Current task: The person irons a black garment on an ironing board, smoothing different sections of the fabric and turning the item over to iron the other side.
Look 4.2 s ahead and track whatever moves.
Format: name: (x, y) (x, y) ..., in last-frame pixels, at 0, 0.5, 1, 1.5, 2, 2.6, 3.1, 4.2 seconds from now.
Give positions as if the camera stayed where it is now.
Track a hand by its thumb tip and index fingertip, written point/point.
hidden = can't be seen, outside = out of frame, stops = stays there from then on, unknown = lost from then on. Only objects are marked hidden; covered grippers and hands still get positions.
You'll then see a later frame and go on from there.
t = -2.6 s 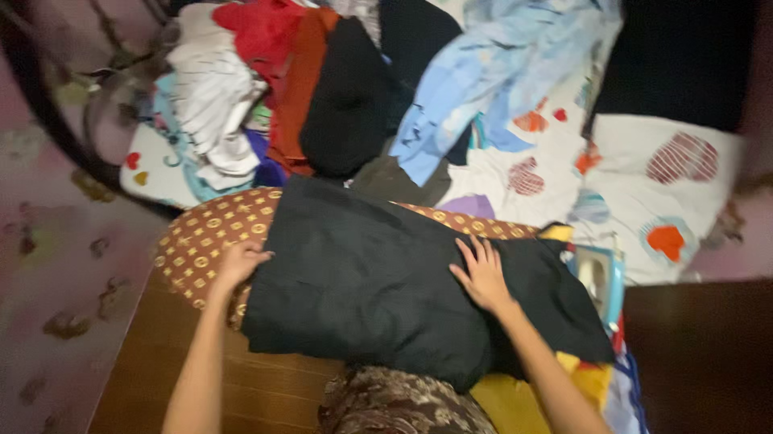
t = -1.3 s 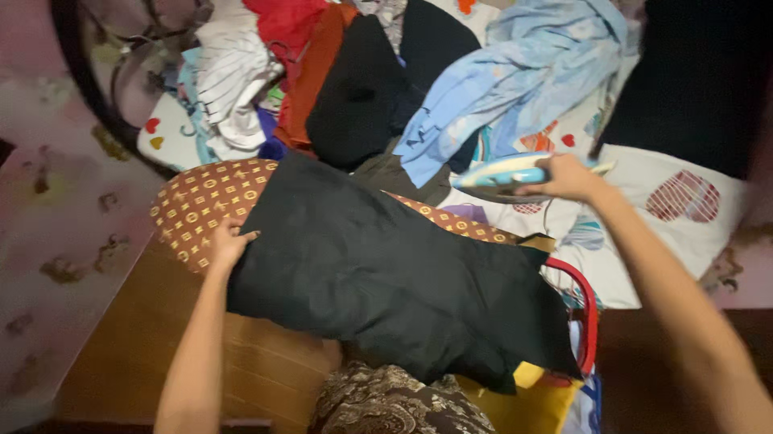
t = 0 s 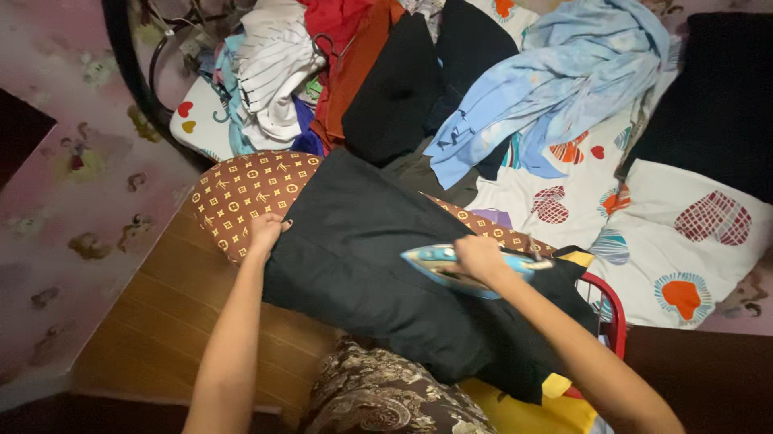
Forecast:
blue and white clothes iron: (465, 269) (452, 249) (446, 225) (442, 214) (440, 205) (404, 177) (444, 197) (401, 174)
left hand: (290, 222)/(288, 222) (296, 225)/(286, 221) (330, 156)/(310, 166) (332, 146)/(327, 146) (330, 143)/(329, 149) (321, 150)/(319, 152) (335, 147)/(323, 160) (329, 137)/(322, 145)
right hand: (441, 272)/(462, 257) (418, 242)/(449, 235) (412, 217)/(445, 220) (412, 208)/(444, 218) (407, 211)/(434, 208) (376, 169)/(404, 172) (418, 193)/(449, 201) (375, 171)/(403, 172)

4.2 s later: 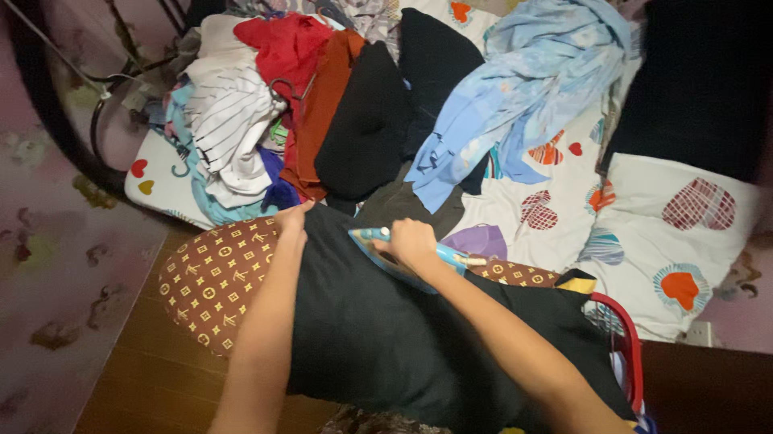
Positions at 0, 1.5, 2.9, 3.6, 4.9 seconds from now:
blue and white clothes iron: (405, 256) (479, 337) (362, 299) (363, 283) (400, 310)
left hand: (311, 201)/(304, 209) (279, 295)/(277, 298) (298, 306)/(287, 315) (300, 302)/(291, 315) (291, 300)/(281, 303)
right hand: (372, 244)/(400, 238) (444, 339)/(481, 325) (324, 304)/(350, 289) (326, 286)/(356, 270) (363, 322)/(387, 302)

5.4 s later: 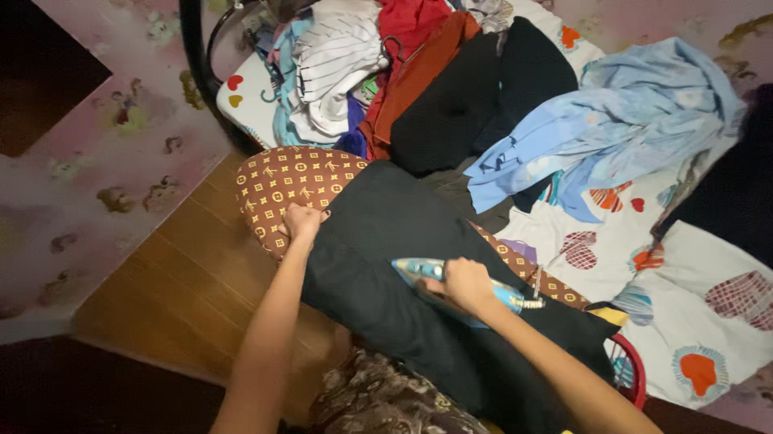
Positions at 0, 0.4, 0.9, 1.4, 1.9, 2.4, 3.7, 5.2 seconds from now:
blue and white clothes iron: (455, 289) (410, 272) (417, 270) (456, 270) (467, 256) (405, 207) (478, 241) (490, 246)
left hand: (329, 215)/(316, 218) (328, 215)/(307, 214) (328, 212)/(315, 215) (324, 210)/(317, 215) (339, 227)/(321, 223) (337, 222)/(328, 222) (341, 201)/(328, 203) (375, 170)/(370, 165)
right hand: (418, 283)/(452, 280) (376, 265)/(403, 260) (381, 256)/(411, 257) (423, 256)/(456, 262) (436, 242)/(466, 242) (374, 191)/(399, 188) (449, 221)/(479, 226) (459, 226)/(485, 230)

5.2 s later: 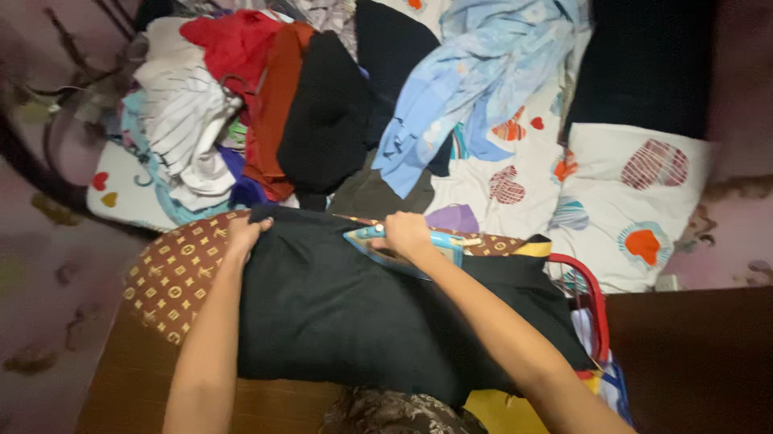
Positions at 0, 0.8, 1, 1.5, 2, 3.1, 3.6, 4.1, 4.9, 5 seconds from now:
blue and white clothes iron: (406, 248) (456, 268) (408, 265) (476, 294) (379, 317) (373, 333) (300, 316) (310, 308) (485, 237) (528, 252)
black garment with yellow trim: (393, 307) (385, 307) (393, 309) (383, 307) (400, 307) (407, 304) (406, 301) (410, 298) (423, 308) (417, 318)
left hand: (271, 223)/(265, 219) (258, 214)/(257, 215) (255, 210)/(257, 215) (251, 260)/(246, 265) (257, 289)/(253, 281) (258, 295)/(255, 293) (257, 292)/(255, 291) (257, 294)/(256, 294) (283, 265)/(258, 260) (292, 252)/(263, 245)
right hand: (368, 246)/(395, 234) (417, 272)/(448, 258) (375, 269)/(402, 255) (450, 285)/(479, 273) (357, 289)/(388, 273) (368, 303)/(399, 284) (296, 289)/(322, 271) (301, 283)/(325, 266) (465, 226)/(480, 206) (513, 250)/(514, 230)

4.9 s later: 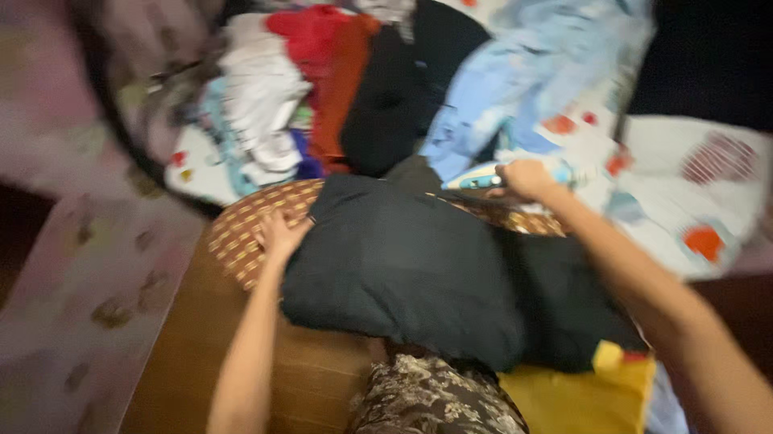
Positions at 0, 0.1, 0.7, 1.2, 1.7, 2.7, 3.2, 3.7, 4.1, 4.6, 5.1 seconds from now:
blue and white clothes iron: (507, 182) (542, 197) (651, 291) (613, 303) (636, 300) stops
black garment with yellow trim: (441, 277) (434, 287) (378, 283) (380, 278) (406, 284) (414, 224) (415, 240) (414, 242) (393, 240) (420, 241) (415, 238)
left hand: (311, 222)/(288, 216) (320, 210)/(293, 203) (270, 169)/(258, 157) (284, 189)/(247, 176) (280, 192)/(263, 193) (275, 165)/(232, 140) (277, 243)/(242, 237) (251, 246)/(237, 234) (224, 256)/(198, 249) (532, 302)/(536, 273) (551, 322)/(562, 295)
right hand: (489, 195)/(506, 177) (536, 222)/(539, 202) (655, 306)/(658, 306) (611, 314)/(617, 314) (595, 271)/(587, 261) (565, 145)/(580, 116) (492, 285)/(519, 258) (506, 314)/(506, 283) (483, 344)/(496, 299) (571, 246)/(578, 252) (558, 241)/(572, 241)

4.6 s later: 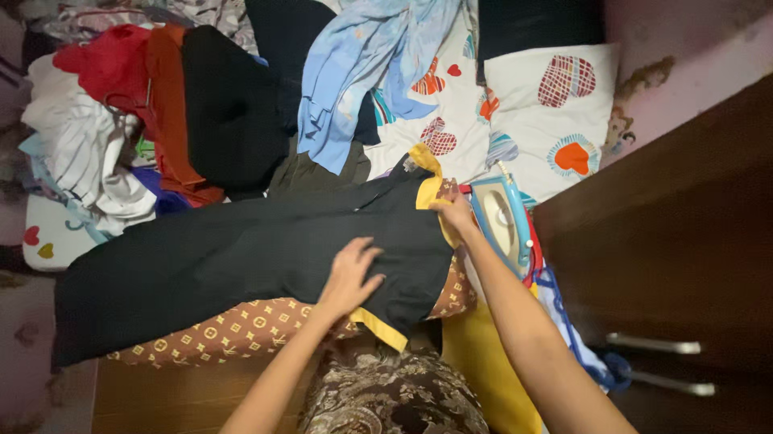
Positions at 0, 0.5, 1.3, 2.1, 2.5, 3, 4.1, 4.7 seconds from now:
blue and white clothes iron: (500, 224) (500, 224) (500, 224) (482, 221) (412, 243) (413, 235) (384, 221) (412, 219)
black garment with yellow trim: (266, 259) (258, 259) (265, 259) (262, 262) (260, 260) (252, 262) (241, 258) (241, 258)
left hand: (381, 279)/(378, 250) (410, 289)/(414, 260) (399, 296)/(394, 267) (364, 294)/(345, 297) (361, 289)/(353, 295) (356, 297)/(350, 302) (278, 249)/(276, 258) (258, 247)/(254, 223)
right hand: (430, 204)/(441, 206) (420, 203)/(433, 198) (422, 232)/(414, 214) (496, 227)/(500, 217) (403, 257)/(416, 233) (398, 250)/(400, 225) (353, 224)/(368, 202) (381, 213)/(405, 197)

